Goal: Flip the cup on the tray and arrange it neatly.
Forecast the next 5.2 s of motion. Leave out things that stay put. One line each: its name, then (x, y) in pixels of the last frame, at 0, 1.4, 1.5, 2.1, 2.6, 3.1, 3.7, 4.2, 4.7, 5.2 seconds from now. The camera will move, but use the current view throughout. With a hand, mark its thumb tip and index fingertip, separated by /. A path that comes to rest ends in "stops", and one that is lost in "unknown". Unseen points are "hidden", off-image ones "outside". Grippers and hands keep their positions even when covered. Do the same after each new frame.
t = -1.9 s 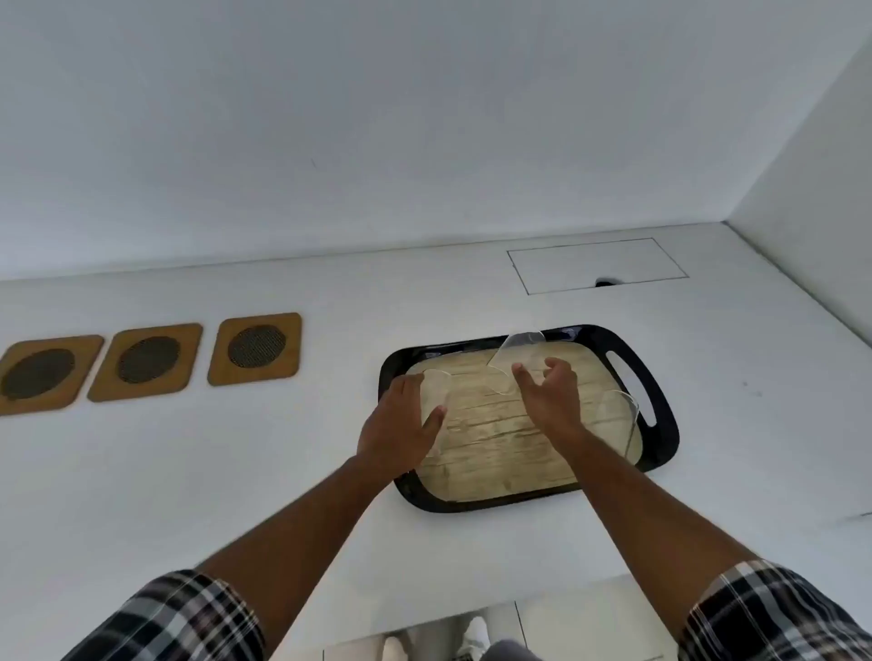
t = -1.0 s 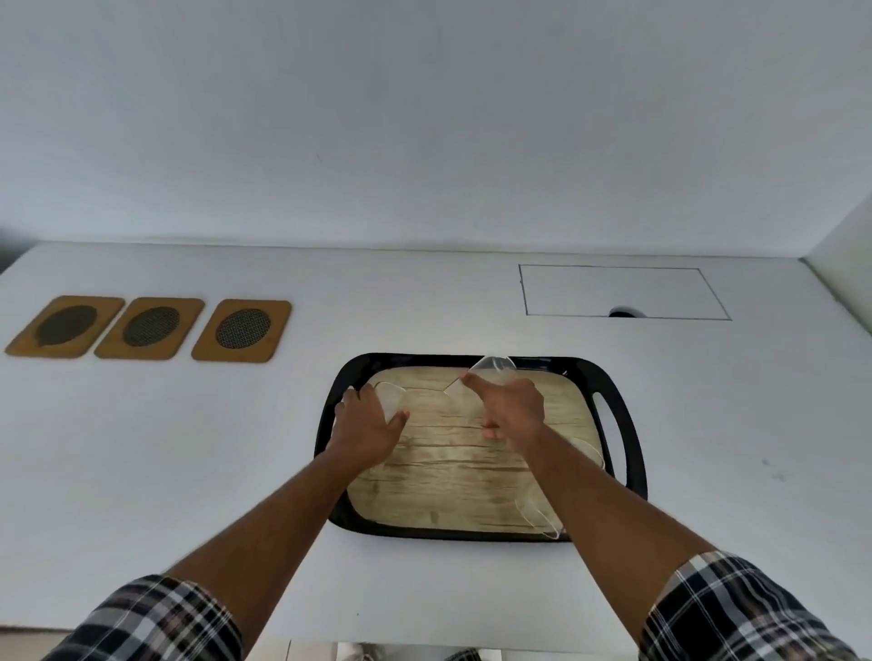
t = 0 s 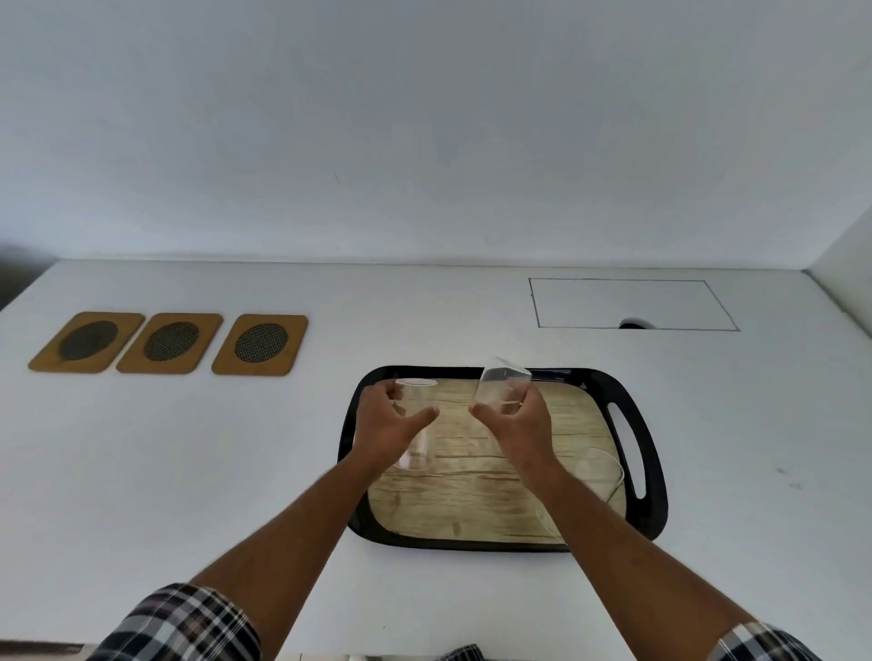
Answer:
clear glass cup: (416, 423) (398, 417) stops
clear glass cup: (500, 391) (470, 415) stops
clear glass cup: (583, 488) (583, 488) (583, 488) (583, 488) (583, 488) (585, 494) (577, 474) (568, 424) (574, 413) (568, 415)
left hand: (437, 410)/(405, 393) (422, 439)/(387, 396) (422, 438)/(386, 395) (360, 415)/(346, 395) (330, 461)/(308, 431) stops
right hand: (470, 405)/(503, 388) (444, 447)/(481, 401) (443, 448)/(481, 400) (465, 458)/(510, 403) (555, 461)/(579, 442) (554, 481)/(617, 456) (538, 466)/(615, 448) (539, 428)/(606, 399) (533, 428)/(588, 395) (527, 431)/(580, 398)

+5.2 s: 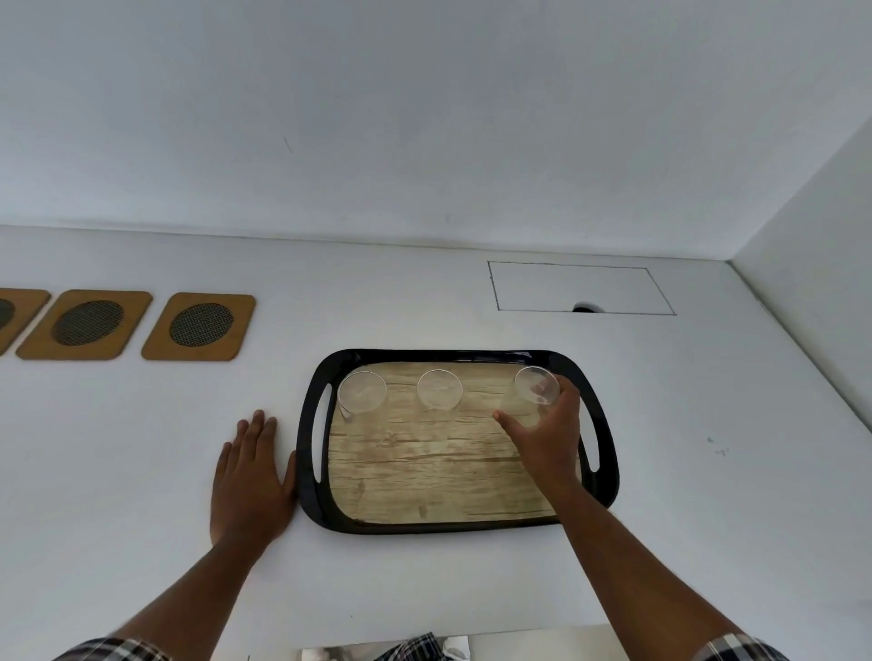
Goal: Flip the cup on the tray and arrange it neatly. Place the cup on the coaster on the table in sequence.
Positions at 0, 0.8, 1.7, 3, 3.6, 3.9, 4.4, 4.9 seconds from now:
clear glass cup: (365, 401) (365, 401) (365, 401) (320, 382) (121, 358) (49, 338) outside outside
left hand: (295, 454)/(267, 422) (291, 458)/(265, 422) (210, 470)/(195, 426) (157, 469)/(153, 417) outside outside stops
right hand: (492, 413)/(542, 379) (493, 461)/(524, 446) (344, 452)/(397, 419) (289, 399)/(336, 386) (92, 387)/(152, 361) (24, 370)/(82, 341) outside outside

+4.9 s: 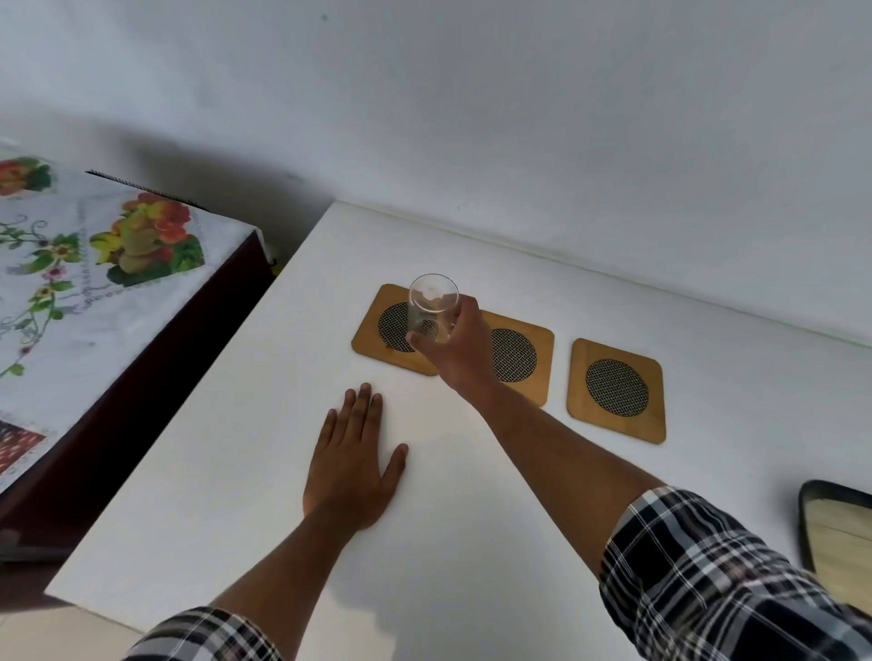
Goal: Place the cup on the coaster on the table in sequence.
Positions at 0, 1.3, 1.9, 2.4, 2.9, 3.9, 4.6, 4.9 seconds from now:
clear glass cup: (432, 308) (409, 300) stops
clear glass cup: outside outside outside outside outside outside (661, 433) (579, 382)
left hand: (399, 442)/(372, 392) (400, 442)/(373, 394) (400, 444)/(372, 395) (608, 523)/(568, 457) (701, 582)/(637, 501) (702, 592)/(640, 498) (488, 472)/(453, 414) (484, 469)/(456, 414)
right hand: (407, 338)/(444, 317) (386, 339)/(429, 298) (468, 397)/(520, 356) (717, 511)/(760, 485) outside outside (623, 457)/(666, 424) (545, 404)/(584, 373)

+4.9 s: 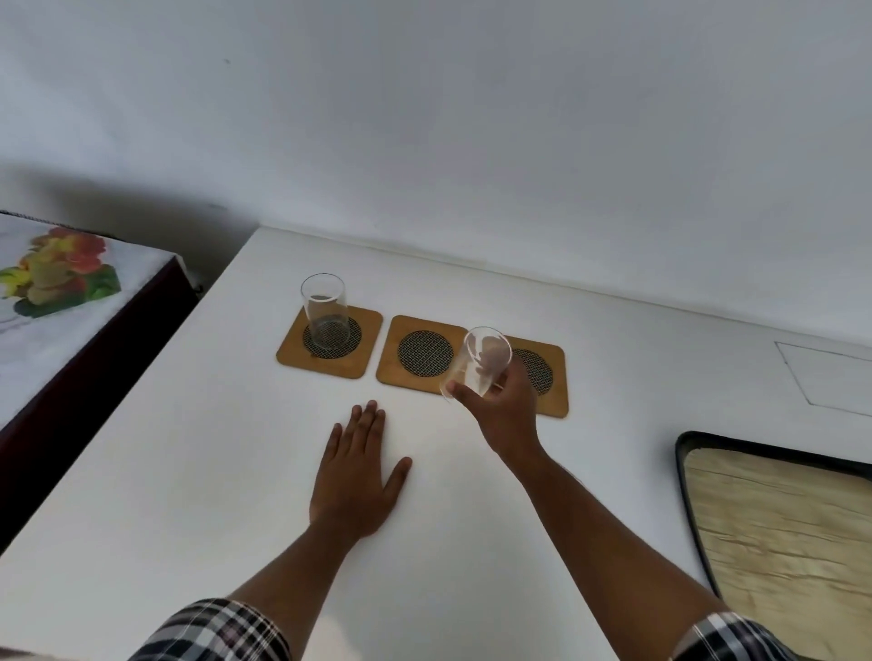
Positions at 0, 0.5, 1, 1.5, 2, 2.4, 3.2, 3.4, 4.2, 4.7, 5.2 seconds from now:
clear glass cup: (477, 364) (439, 330) (431, 328) stops
clear glass cup: outside outside outside outside outside outside outside outside outside (785, 447) (589, 374)
left hand: (404, 455)/(377, 409) (405, 453)/(376, 405) (406, 451)/(377, 404) (405, 453)/(377, 405) (403, 456)/(375, 408) (455, 466)/(431, 418) (645, 539)/(612, 476) (643, 541)/(614, 478) (660, 547)/(616, 478) (543, 504)/(504, 447) (513, 496)/(483, 438)
right hand: (447, 385)/(483, 357) (411, 350)/(446, 325) (406, 346)/(439, 330) (404, 357)/(442, 332) (464, 405)/(502, 383) (569, 442)/(602, 422) (871, 559)/outside outside outside (750, 436)/(791, 437) (559, 375)/(597, 360)

